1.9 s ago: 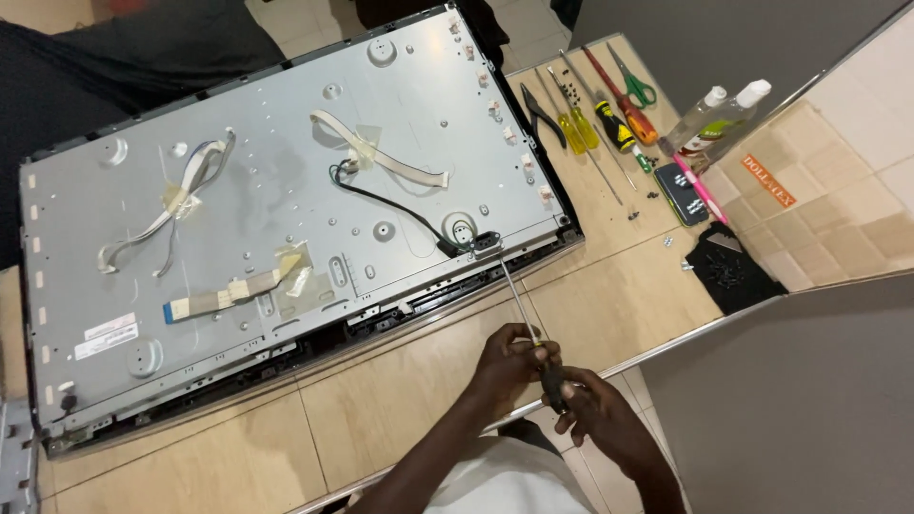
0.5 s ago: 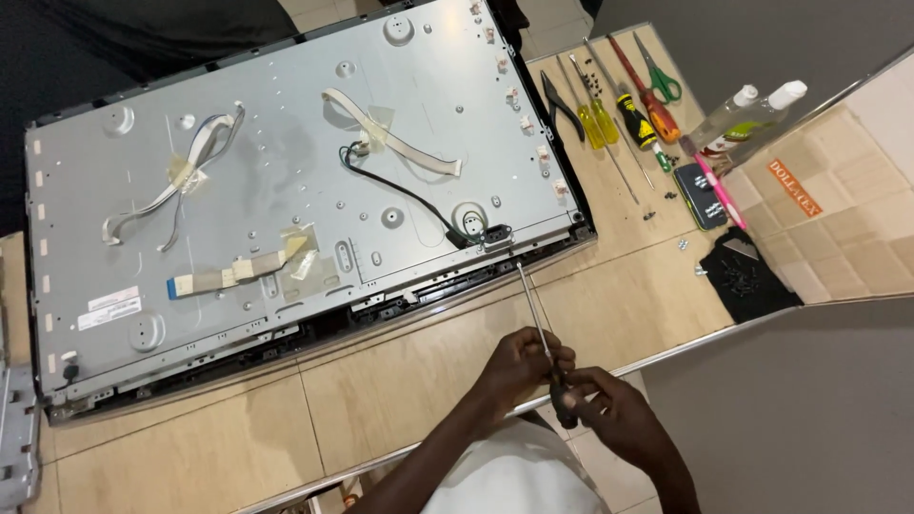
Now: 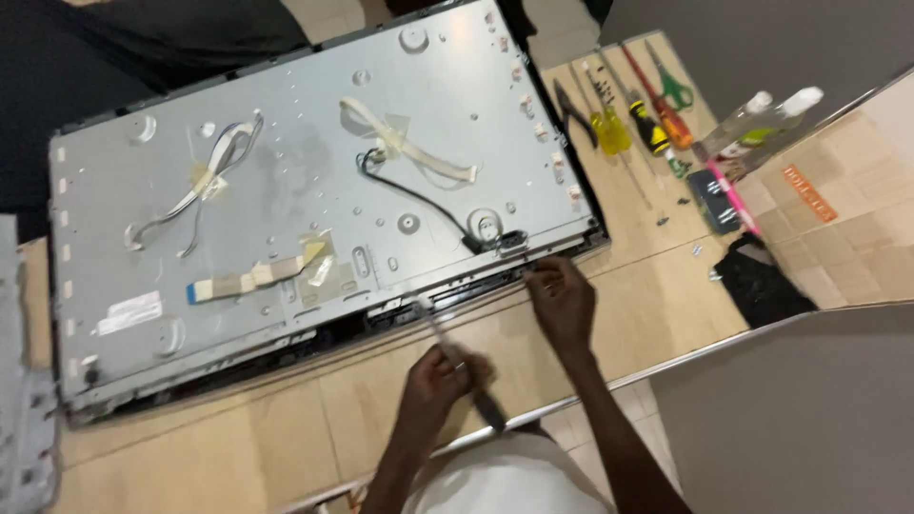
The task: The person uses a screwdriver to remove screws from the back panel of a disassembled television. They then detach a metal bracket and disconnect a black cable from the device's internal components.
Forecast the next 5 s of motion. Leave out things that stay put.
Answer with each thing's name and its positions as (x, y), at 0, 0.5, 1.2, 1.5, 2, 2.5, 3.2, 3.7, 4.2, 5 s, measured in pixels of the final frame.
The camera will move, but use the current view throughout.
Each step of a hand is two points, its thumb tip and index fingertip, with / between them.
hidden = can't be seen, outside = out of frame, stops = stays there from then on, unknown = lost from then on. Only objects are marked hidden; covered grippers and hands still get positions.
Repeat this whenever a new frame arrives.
black-handled screwdriver: (457, 363) (408, 360) (458, 323) (445, 341) (450, 347) (448, 351) (436, 362) (448, 348) (441, 364) (439, 368)
left hand: (472, 372)/(468, 357) (420, 369)/(420, 356) (467, 331)/(467, 320) (454, 347)/(455, 334) (461, 353)/(458, 342) (457, 355)/(459, 345) (445, 366)/(443, 358) (459, 349)/(456, 343) (450, 368)/(446, 361) (445, 375)/(445, 364)
right hand: (527, 274)/(535, 269) (525, 262)/(529, 265) (760, 253)/(762, 242) (743, 226)/(746, 217) (740, 221)/(735, 210) (733, 194)/(739, 182) (770, 193)/(780, 194) (775, 236)/(765, 229) (751, 234)/(753, 219) (738, 236)/(754, 201)

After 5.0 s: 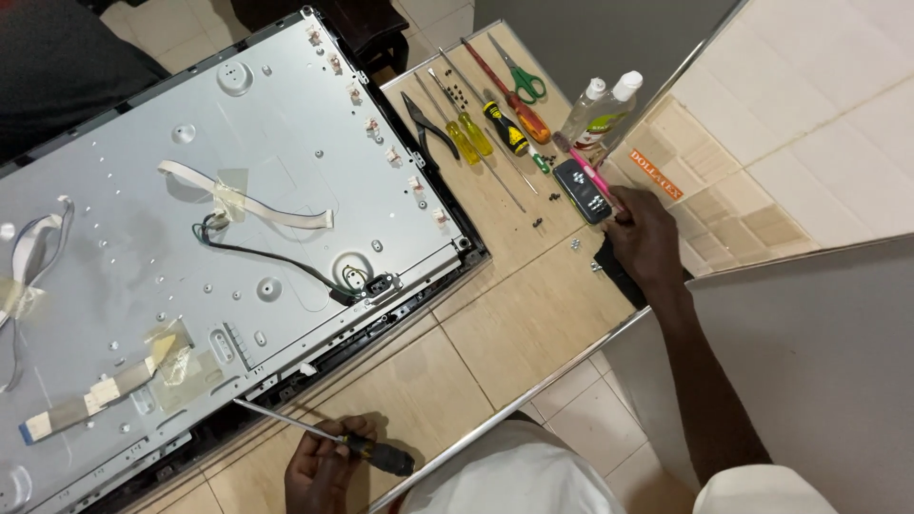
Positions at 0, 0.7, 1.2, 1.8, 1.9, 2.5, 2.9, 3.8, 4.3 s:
black-handled screwdriver: (334, 437) (334, 455) (338, 449) (337, 450) (334, 451) (332, 452) (326, 466) (267, 487) (222, 474)
bunch of small silver screws: (596, 204) (596, 204) (596, 204) (600, 203) (601, 206) (608, 227) stops
left hand: (341, 444)/(342, 430) (343, 466)/(340, 449) (346, 452)/(347, 441) (345, 456)/(342, 445) (343, 455)/(341, 446) (342, 457)/(340, 445) (335, 471)/(332, 458) (290, 484)/(282, 474) (236, 478)/(234, 461)
right hand: (604, 227)/(609, 191) (601, 215)/(592, 212) (603, 231)/(598, 225) (598, 204)/(603, 205) (597, 204)/(600, 206) (622, 222)/(617, 218) (658, 245)/(645, 236) (404, 410)/(394, 394) (410, 380)/(407, 326)

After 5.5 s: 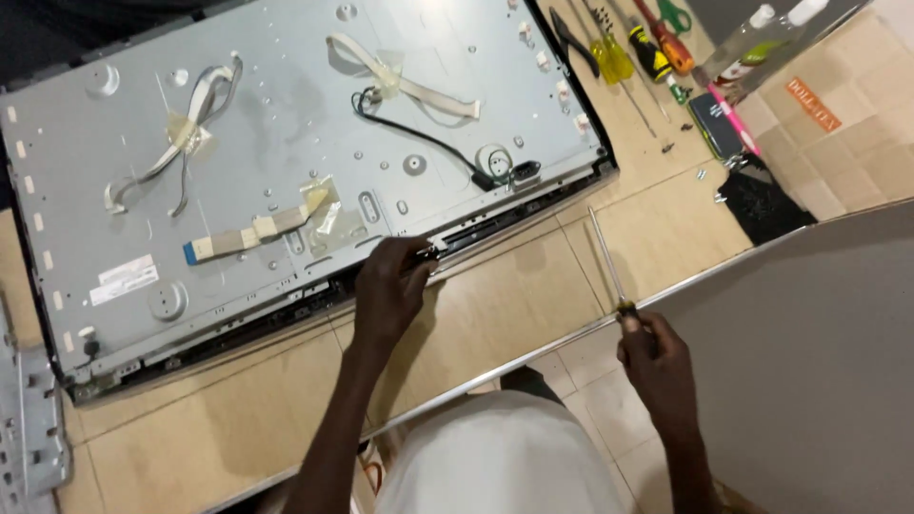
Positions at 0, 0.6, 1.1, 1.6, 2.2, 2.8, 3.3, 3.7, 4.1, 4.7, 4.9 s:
black-handled screwdriver: (621, 297) (626, 293) (614, 237) (599, 208) (581, 205) (585, 156) (538, 139) (521, 132) (516, 127) (515, 142) (520, 149)
left hand: (435, 262)/(428, 244) (471, 216)/(474, 194) (452, 231)/(470, 198) (451, 232)/(470, 198) (454, 224)/(471, 201) (489, 202)/(485, 180) (491, 194)/(500, 178) stops
right hand: (629, 321)/(620, 332) (651, 319)/(641, 300) (651, 257)/(636, 240) (632, 218)/(628, 207) (609, 218)/(608, 210) (630, 118)/(641, 105) (544, 114)/(568, 101) (519, 118)/(549, 92) (507, 116)/(540, 93) (506, 156)/(531, 128) (514, 151)/(553, 127)

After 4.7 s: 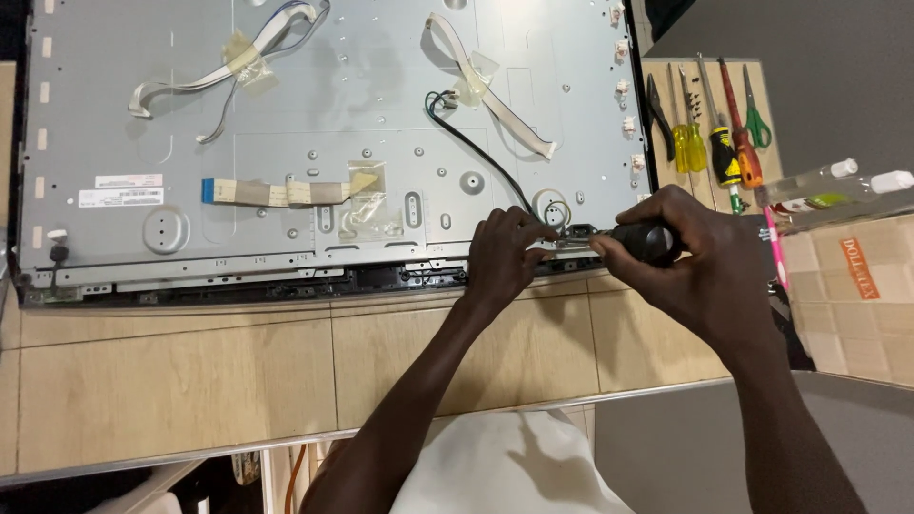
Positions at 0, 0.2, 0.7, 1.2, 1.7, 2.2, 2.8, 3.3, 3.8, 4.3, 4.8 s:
black-handled screwdriver: (611, 240) (610, 245) (615, 226) (624, 221) (597, 222) (555, 218) (616, 198) (633, 221) (653, 213) (662, 209) (622, 223)
left hand: (545, 250)/(553, 237) (543, 251)/(553, 237) (540, 250)/(553, 237) (537, 255)/(551, 242) (541, 258)/(549, 241) (530, 255)/(554, 236) (596, 230)/(578, 221) (582, 229)/(593, 225) (602, 233)/(602, 244) (644, 219)/(615, 181) (547, 257)/(559, 239)
right hand: (597, 250)/(633, 232) (605, 247)/(652, 237) (633, 232)/(626, 221) (701, 218)/(655, 227) (606, 231)/(629, 217) (591, 209)/(551, 211) (597, 206)/(637, 185) (708, 240)/(652, 231) (742, 230)/(694, 213) (769, 218)/(709, 187) (699, 270)/(713, 227)

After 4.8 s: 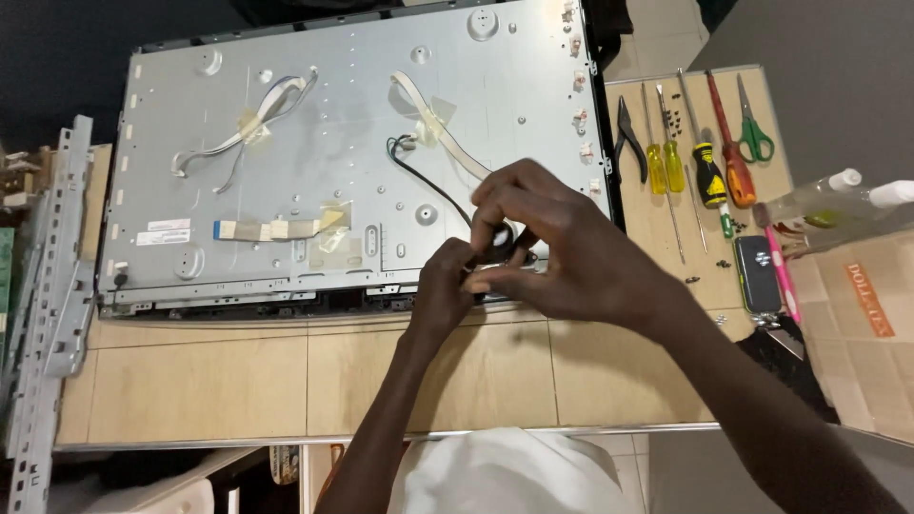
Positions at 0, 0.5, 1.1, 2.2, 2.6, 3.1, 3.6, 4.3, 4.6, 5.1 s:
black-handled screwdriver: (493, 248) (505, 253) (487, 248) (453, 245) (472, 243) (468, 229) (588, 273) (624, 304) (636, 315) (646, 376)
left hand: (472, 281)/(482, 264) (481, 278)/(483, 260) (488, 272)/(487, 256) (488, 272)/(489, 261) (492, 274)/(496, 261) (494, 272)/(489, 261) (487, 270)/(488, 261) (493, 271)/(492, 260) (488, 264)/(489, 260) (464, 259)/(463, 252)
right hand: (467, 292)/(478, 251) (495, 284)/(495, 243) (516, 292)/(519, 241) (491, 265)/(476, 254) (491, 258)/(481, 218) (484, 235)/(479, 197) (674, 266)/(696, 224) (715, 299)/(732, 261) (737, 311)/(746, 277) (698, 317)/(697, 288)

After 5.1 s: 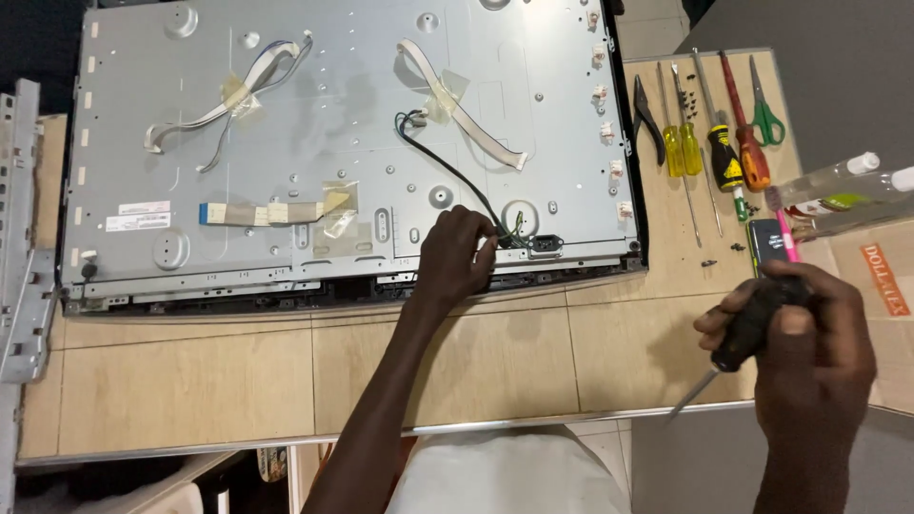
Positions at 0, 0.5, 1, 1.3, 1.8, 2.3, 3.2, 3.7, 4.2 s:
black-handled screwdriver: (721, 364) (729, 371) (711, 335) (689, 328) (606, 266) (607, 261) (608, 275) (615, 292) (616, 314)
long metal bracket with power socket: (350, 268) (350, 268) (350, 268) (350, 268) (355, 275) (353, 277) (349, 292) (343, 293) (345, 304)
black power cable: (454, 171) (454, 171) (454, 171) (454, 171) (454, 171) (459, 174) (452, 190) (455, 197) (458, 213)
left hand: (490, 243)/(488, 236) (502, 252)/(502, 242) (534, 263)/(540, 240) (537, 266)/(543, 247) (510, 266)/(518, 230) (455, 274)/(459, 259) (293, 303)/(291, 305) (508, 294)/(487, 276) (519, 305)/(509, 298)
right hand: (788, 302)/(773, 272) (717, 297)/(713, 268) (670, 305)/(671, 282) (644, 313)/(652, 293) (579, 268)/(578, 241) (583, 263)/(587, 243) (593, 283)/(593, 261) (600, 298)/(601, 274) (590, 308)/(605, 301)

